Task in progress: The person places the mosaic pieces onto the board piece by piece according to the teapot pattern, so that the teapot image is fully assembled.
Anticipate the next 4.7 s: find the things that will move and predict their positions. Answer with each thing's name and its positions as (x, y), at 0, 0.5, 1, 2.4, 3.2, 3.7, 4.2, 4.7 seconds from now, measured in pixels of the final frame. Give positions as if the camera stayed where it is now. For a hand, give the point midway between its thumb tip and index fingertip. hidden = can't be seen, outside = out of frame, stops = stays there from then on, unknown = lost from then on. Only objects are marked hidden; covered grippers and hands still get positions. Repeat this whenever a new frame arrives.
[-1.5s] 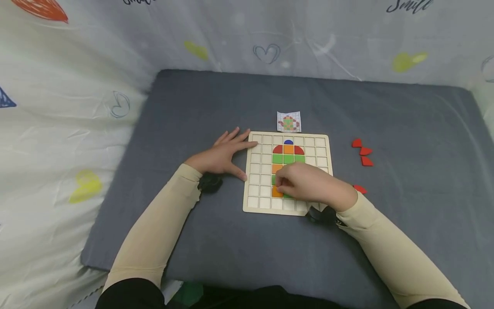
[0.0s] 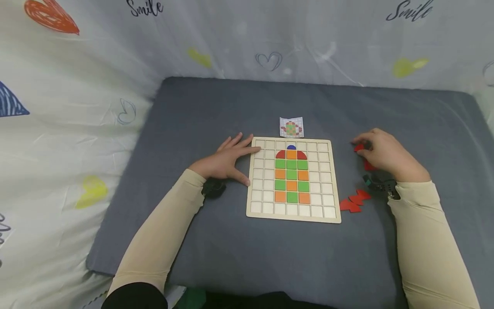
red quarter-circle tile: (359, 148) (348, 152) (319, 157) (313, 166) stops
red quarter-circle tile: (369, 156) (369, 156) (369, 156) hidden (361, 158) (348, 155) (339, 161) (328, 169)
right hand: (354, 148) (344, 152) (319, 156) (342, 157) (361, 158) (345, 154) (334, 159) (330, 172)

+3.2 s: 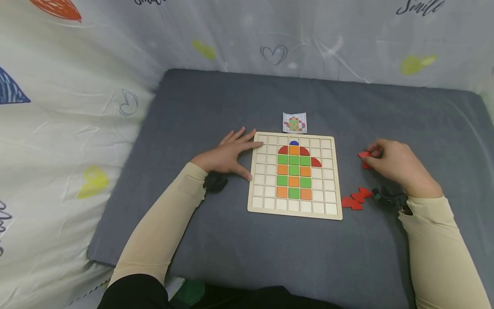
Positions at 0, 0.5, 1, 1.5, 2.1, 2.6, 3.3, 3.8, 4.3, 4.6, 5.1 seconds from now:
red quarter-circle tile: (364, 155) (352, 152) (343, 157) (331, 166) (328, 173) stops
red quarter-circle tile: (365, 192) (365, 192) (365, 192) (365, 192) hidden hidden hidden (363, 190) (359, 184) (339, 183) (328, 186)
right hand: (364, 156) (348, 151) (337, 156) (332, 169) (328, 174) (325, 175) (353, 188) (361, 194) (355, 188) (337, 187) (328, 194)

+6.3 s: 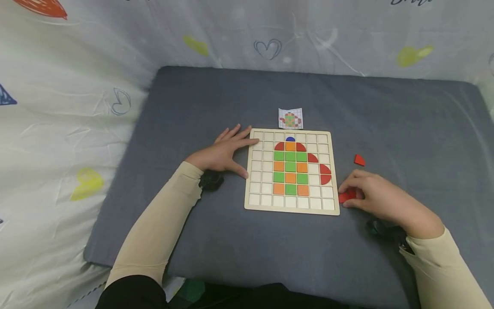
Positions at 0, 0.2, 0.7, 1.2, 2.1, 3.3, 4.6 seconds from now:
red quarter-circle tile: (359, 160) (359, 160) (359, 160) (359, 160) (359, 160) (349, 159) hidden
red quarter-circle tile: (343, 197) (344, 198) (338, 191) (315, 193) (314, 190) (314, 190) hidden
right hand: (339, 201) (341, 202) (336, 194) (317, 198) (333, 182) (350, 159) unknown

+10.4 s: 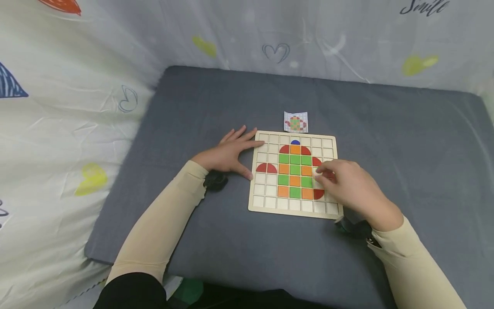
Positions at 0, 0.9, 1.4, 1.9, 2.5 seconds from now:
red quarter-circle tile: (355, 203) (354, 202) (324, 180) (273, 180) hidden
right hand: (314, 179) (352, 205) (321, 185) (273, 183) unknown

